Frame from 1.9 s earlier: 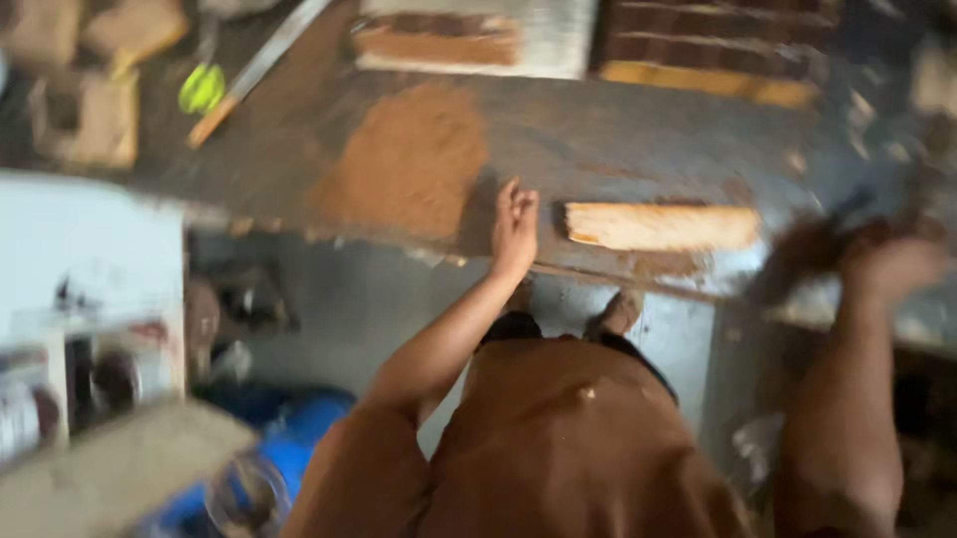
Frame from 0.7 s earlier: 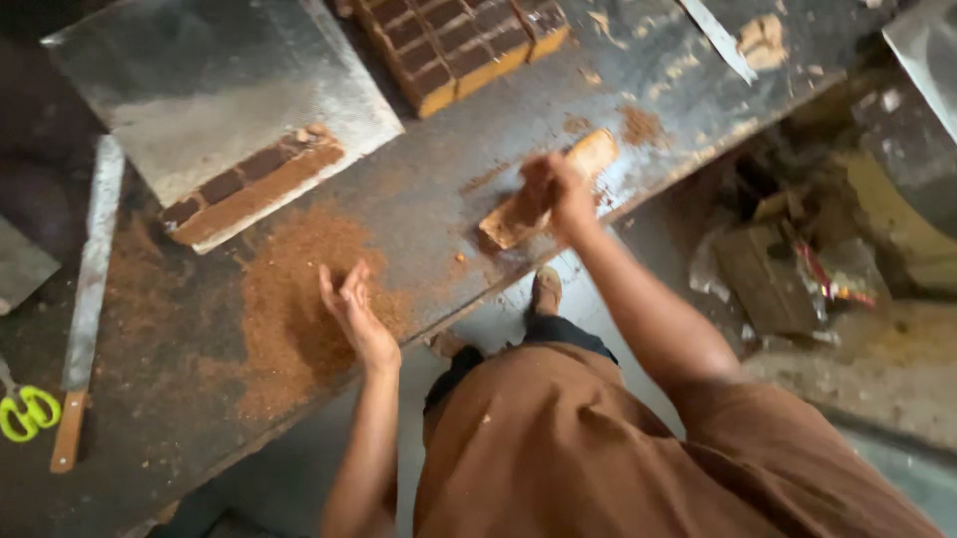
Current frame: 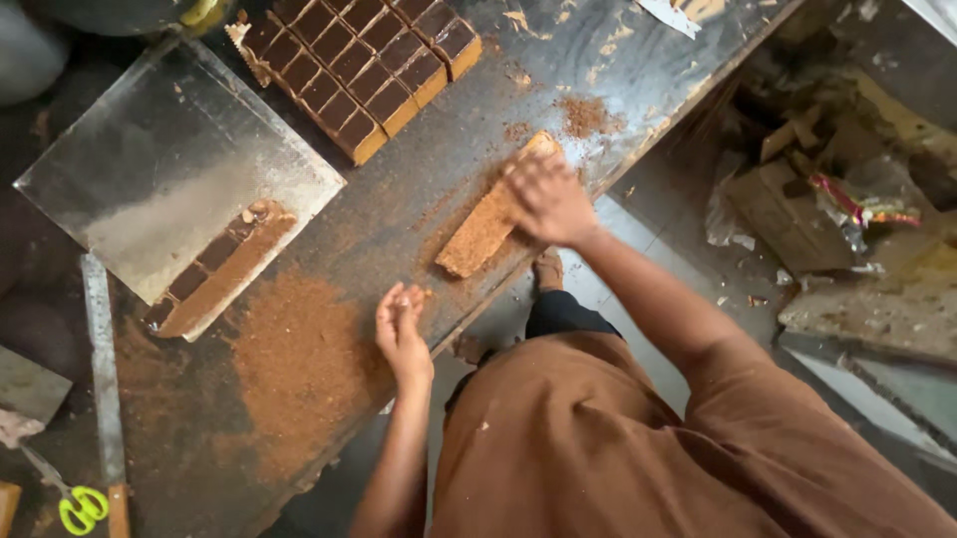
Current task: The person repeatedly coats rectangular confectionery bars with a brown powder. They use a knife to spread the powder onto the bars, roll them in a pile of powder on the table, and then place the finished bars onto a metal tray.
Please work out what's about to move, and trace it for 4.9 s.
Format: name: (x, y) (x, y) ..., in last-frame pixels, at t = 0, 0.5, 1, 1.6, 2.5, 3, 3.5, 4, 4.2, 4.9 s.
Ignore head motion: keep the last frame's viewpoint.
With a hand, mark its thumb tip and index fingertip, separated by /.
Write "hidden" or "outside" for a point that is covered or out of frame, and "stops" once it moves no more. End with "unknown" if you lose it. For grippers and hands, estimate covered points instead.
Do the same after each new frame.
chocolate-topped cake strip: (498, 209) (479, 239) (447, 237) (396, 238) (218, 259) (201, 269) (189, 266) (155, 248) stops
left hand: (403, 302)/(400, 289) (416, 286)/(419, 297) (438, 288)/(365, 273) (349, 302)/(338, 279) (165, 309)/(131, 288) (220, 333)/(98, 345) (220, 322)/(101, 341) (264, 336)/(173, 342) (326, 325)/(255, 310) (361, 353)/(304, 346)
right hand: (506, 210)/(511, 167) (520, 171)/(530, 150) (507, 209)/(461, 157) (437, 227)/(409, 200) (240, 238)/(203, 201) (297, 254)/(267, 168) (287, 250)/(251, 168) (507, 131)/(507, 83) (532, 115)/(550, 69) (412, 256)/(408, 216)

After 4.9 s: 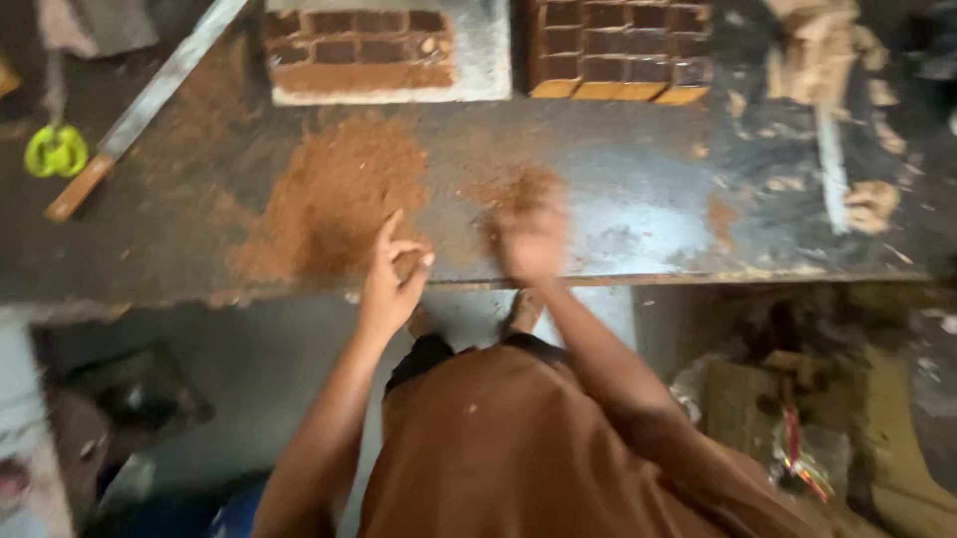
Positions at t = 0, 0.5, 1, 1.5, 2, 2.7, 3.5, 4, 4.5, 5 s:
chocolate-topped cake strip: (619, 79) (619, 79) (619, 79) (619, 79) (633, 145) (583, 255) (599, 221) (602, 237) (593, 234) (615, 220)
small palette knife: (830, 161) (830, 161) (830, 161) (830, 161) (830, 161) (830, 161) (830, 161) (826, 227) (929, 330) (871, 291)
left hand: (432, 255)/(398, 208) (375, 276)/(364, 229) (473, 230)/(460, 180) (563, 151)/(526, 105) (553, 171)/(530, 137) (518, 268)/(495, 239) (543, 243)/(510, 181) (565, 259)/(538, 198) (556, 239)/(530, 220) (545, 224)/(535, 217)
right hand: (507, 221)/(536, 190) (416, 184)/(443, 151) (432, 233)/(447, 202) (668, 167)/(730, 135) (667, 155)/(690, 131) (637, 263)/(656, 244) (730, 225)/(760, 208) (802, 239)/(825, 240) (903, 346)/(927, 333) (867, 317)/(853, 311)

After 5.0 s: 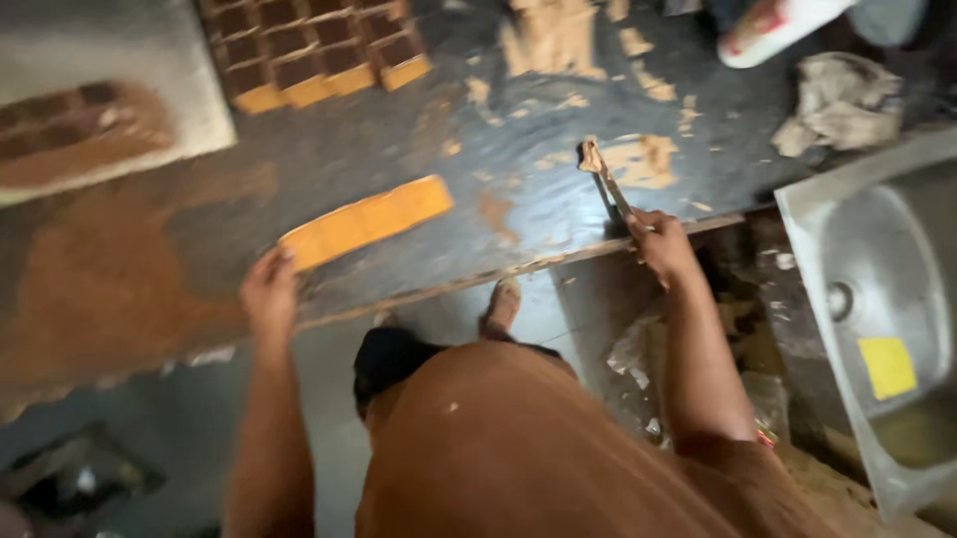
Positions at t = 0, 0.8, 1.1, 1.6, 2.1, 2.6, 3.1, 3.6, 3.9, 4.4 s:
chocolate-topped cake strip: (366, 221) (382, 203) (384, 203) (376, 213) (385, 210) (377, 206) (374, 210) stops
small palette knife: (616, 194) (448, 225) (486, 194) (445, 204) (352, 241) (401, 232) (362, 264) (415, 224) (383, 253) (397, 240)
left hand: (286, 254)/(284, 249) (314, 252)/(325, 234) (316, 249)/(329, 234) (314, 259)/(326, 244) (301, 247)/(326, 238) (290, 240)/(318, 230) (279, 236)/(314, 226) (249, 237)/(304, 233) (255, 243)/(304, 239) (265, 246)/(307, 241)
right hand: (629, 219)/(625, 216) (465, 286)/(476, 266) (492, 222)/(498, 202) (466, 237)/(467, 215) (378, 278)/(377, 252) (409, 279)/(410, 255) (375, 297)/(374, 274) (420, 273)/(420, 250) (411, 283)/(390, 259) (421, 276)/(415, 256)

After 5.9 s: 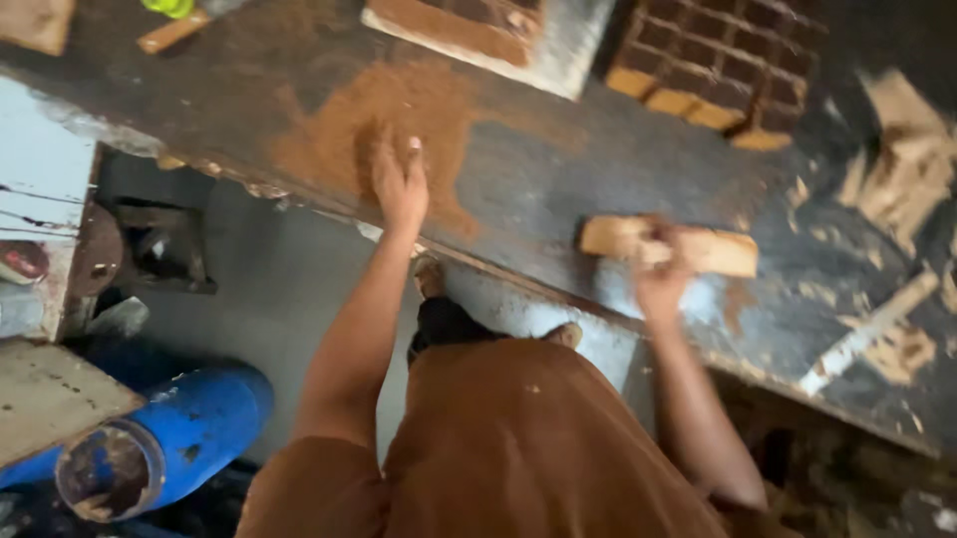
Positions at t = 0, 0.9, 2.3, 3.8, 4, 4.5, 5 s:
chocolate-topped cake strip: (668, 247) (668, 247) (728, 259) (675, 284) (682, 297) (708, 267) (723, 269)
small palette knife: (870, 332) (870, 332) (870, 332) (870, 332) (870, 332) (870, 332) (911, 315)
left hand: (416, 144)/(388, 125) (429, 153)/(444, 139) (559, 226)/(564, 209) (612, 305)/(589, 274) (620, 308)/(604, 278) (625, 295)/(619, 249) (691, 320)/(712, 273)
right hand: (637, 238)/(656, 219) (618, 190)/(596, 191) (643, 284)/(678, 236) (733, 302)/(765, 269) (717, 310)/(789, 285) (761, 309)/(818, 283) (853, 332)/(912, 339)

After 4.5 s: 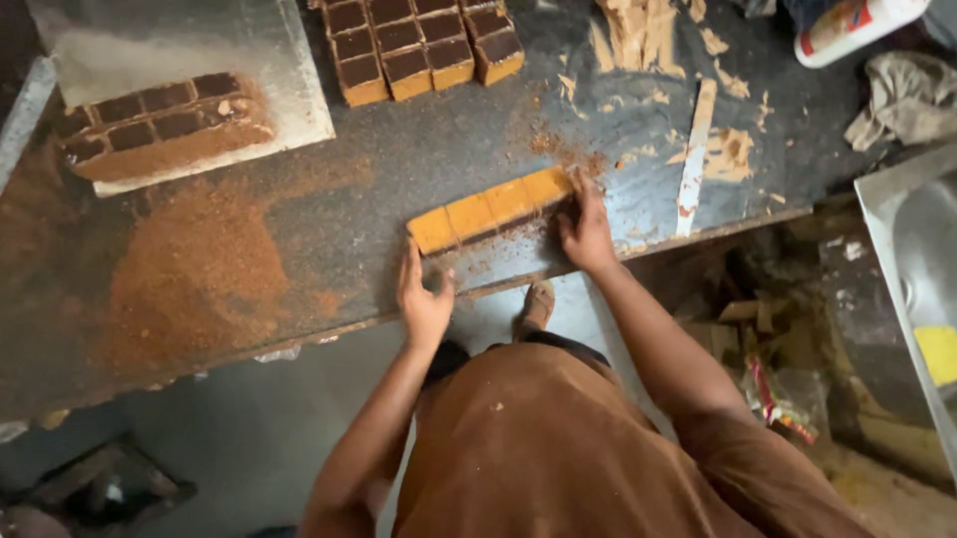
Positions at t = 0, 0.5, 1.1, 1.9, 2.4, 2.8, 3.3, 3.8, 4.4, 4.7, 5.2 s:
chocolate-topped cake strip: (492, 211) (497, 206) (510, 217) (493, 214) (502, 218) (506, 222) (522, 220) (524, 219) (496, 207) (492, 209) (504, 206)
small palette knife: (695, 157) (688, 146) (750, 189) (643, 189) (671, 172) (766, 216) (793, 245) (621, 233) (482, 265) (563, 227) (636, 210)
left hand: (447, 274)/(410, 242) (502, 262)/(489, 215) (528, 249)/(505, 213) (525, 242)/(497, 215) (540, 231)/(513, 201) (556, 244)/(526, 203) (586, 247)/(561, 211) (488, 235)/(430, 202) (407, 232)/(402, 223) (404, 234)/(407, 225) (394, 226)/(401, 221)
right hand: (561, 216)/(580, 171) (657, 186)/(697, 164) (734, 241)/(756, 214) (641, 216)/(645, 194) (662, 212)/(686, 176) (763, 255)/(765, 232) (764, 288)/(770, 274) (643, 271)/(629, 255) (511, 316)/(513, 290) (570, 281)/(576, 261) (631, 269)/(641, 247)

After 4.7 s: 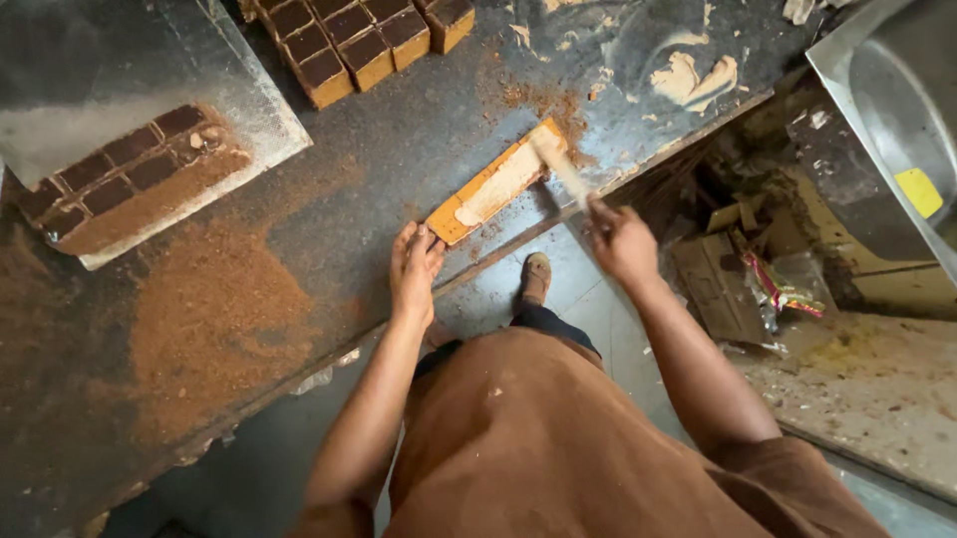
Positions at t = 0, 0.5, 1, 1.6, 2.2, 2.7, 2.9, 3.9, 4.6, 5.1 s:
chocolate-topped cake strip: (496, 182) (511, 174) (521, 170) (509, 174) (504, 177) (514, 176) stops
small palette knife: (570, 178) (644, 136) (708, 121) (542, 225) (517, 237) (553, 203) (614, 158) (506, 262) (517, 238) (603, 91)
left hand: (419, 232)/(416, 224) (407, 228)/(408, 223) (408, 231)/(404, 233) (414, 229)/(415, 227) (398, 224)/(414, 219) (391, 224)/(409, 219) (391, 224)/(406, 222) (378, 231)/(408, 227) (379, 225)/(412, 220) (348, 269)/(376, 259)
right hand: (588, 228)/(588, 207) (643, 199)/(646, 175) (699, 169)/(695, 152) (549, 276)/(543, 242) (545, 274)/(540, 251) (566, 251)/(559, 222) (606, 214)/(606, 190) (535, 297)/(519, 268) (542, 277)/(533, 255) (617, 137)/(625, 124)

